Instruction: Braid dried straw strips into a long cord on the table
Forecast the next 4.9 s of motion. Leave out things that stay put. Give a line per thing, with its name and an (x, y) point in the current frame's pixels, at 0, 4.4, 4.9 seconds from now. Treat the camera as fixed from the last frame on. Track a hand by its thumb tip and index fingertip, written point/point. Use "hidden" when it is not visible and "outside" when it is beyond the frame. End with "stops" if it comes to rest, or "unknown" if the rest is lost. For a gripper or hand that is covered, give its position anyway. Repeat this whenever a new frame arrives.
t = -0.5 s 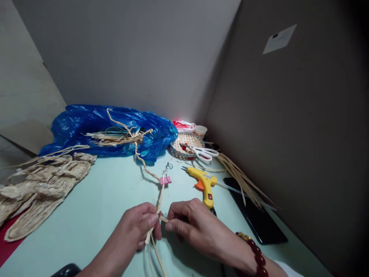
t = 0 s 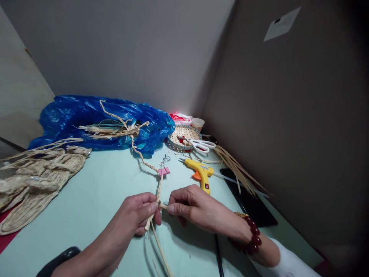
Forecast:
wide dried straw strip: hidden (231, 138) (239, 138)
right hand: (170, 209)/(178, 221) (237, 140)/(231, 140) (237, 139)/(232, 143)

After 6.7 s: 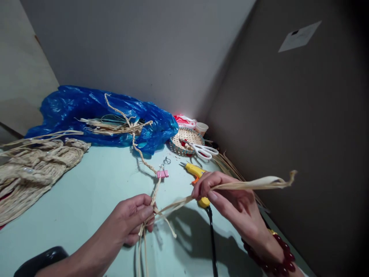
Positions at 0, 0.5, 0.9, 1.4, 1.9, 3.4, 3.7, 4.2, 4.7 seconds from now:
wide dried straw strip: (216, 187) (194, 186) (193, 205) (198, 190) (172, 210) outside outside outside outside
thin dried straw strip: hidden hidden (182, 215) (272, 158) hidden (219, 177) stops
left hand: (161, 202)/(153, 212) (161, 206)/(153, 214) (163, 207)/(154, 214) (160, 206)/(153, 211) (161, 207)/(153, 214) (159, 209)/(159, 216) (161, 213)/(161, 213) (158, 215)/(152, 221) (154, 211)/(150, 227)
right hand: (210, 190)/(204, 199) (194, 187)/(197, 177) (189, 207)/(192, 181) (274, 165)/(268, 160) (190, 209)/(191, 210) (168, 219)/(168, 234) (168, 224)/(164, 228) (158, 223)/(163, 238) (160, 215)/(157, 226)

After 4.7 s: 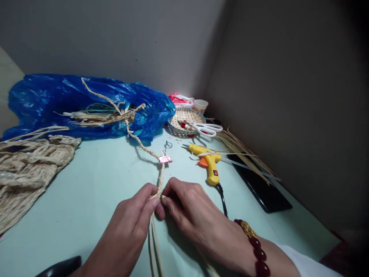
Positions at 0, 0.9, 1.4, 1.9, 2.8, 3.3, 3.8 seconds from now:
wide dried straw strip: (205, 260) (178, 197) (162, 196) (163, 198) (189, 223) (210, 243) (201, 239)
left hand: (162, 197)/(160, 213) (161, 196)/(159, 206) (161, 195)/(158, 205) (158, 200)/(159, 202) (156, 211)/(157, 226) unknown
right hand: (169, 201)/(167, 212) (164, 199)/(161, 206) (163, 192)/(163, 205) (169, 197)/(170, 203) (167, 200)/(166, 207) (161, 199)/(162, 204) (164, 202)/(168, 202)

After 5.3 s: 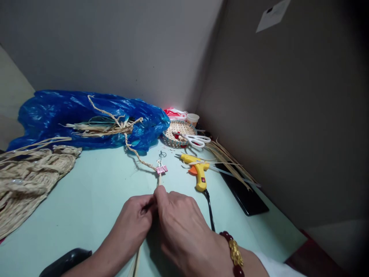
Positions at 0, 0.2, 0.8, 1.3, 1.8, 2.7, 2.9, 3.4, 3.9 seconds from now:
left hand: (160, 208)/(157, 218) (156, 210)/(154, 218) (165, 205)/(155, 215) (164, 206)/(159, 220) (159, 212)/(155, 220) (157, 211)/(158, 222) (157, 214)/(150, 231) (156, 224)/(159, 229) (154, 211)/(156, 203)
right hand: (166, 228)/(156, 209) (159, 223)/(151, 214) (142, 230)/(129, 199) (162, 211)/(162, 201) (165, 204)/(161, 211) (167, 202)/(166, 209) (167, 203)/(167, 208) (165, 205)/(161, 207) (169, 206)/(164, 207)

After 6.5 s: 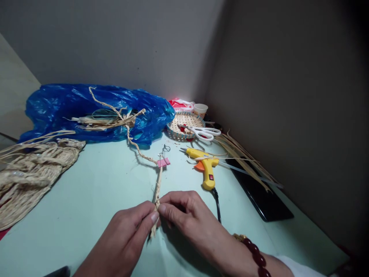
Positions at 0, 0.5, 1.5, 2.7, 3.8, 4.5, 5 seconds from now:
left hand: (161, 216)/(159, 233) (155, 217)/(154, 242) (144, 199)/(144, 204) (165, 213)/(157, 221) (155, 213)/(158, 212) (153, 216)/(148, 223) (152, 214)/(146, 221)
right hand: (163, 207)/(158, 226) (163, 209)/(162, 222) (162, 202)/(158, 215) (167, 213)/(173, 230) (140, 228)/(139, 224) (160, 211)/(158, 227) (155, 210)/(151, 226)

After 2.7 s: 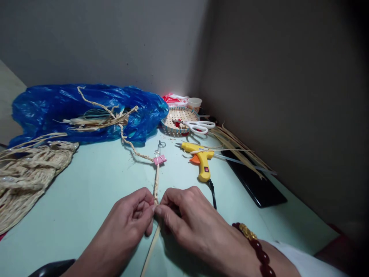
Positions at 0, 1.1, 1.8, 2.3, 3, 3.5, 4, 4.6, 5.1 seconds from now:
braided straw cord: (157, 174) (148, 175) (152, 173) stops
left hand: (161, 207)/(153, 215) (149, 207)/(153, 206) (148, 211)/(144, 218) (147, 209)/(142, 216) (139, 201)/(139, 211) (143, 233)/(155, 222) (145, 228)/(153, 216) (154, 202)/(154, 206) (156, 206)/(145, 218)
right hand: (162, 207)/(169, 223) (132, 222)/(134, 219) (155, 206)/(153, 221) (150, 204)/(146, 221) (153, 211)/(152, 219) (150, 209)/(147, 222) (148, 210)/(156, 226) (154, 211)/(140, 220) (159, 217)/(157, 213)

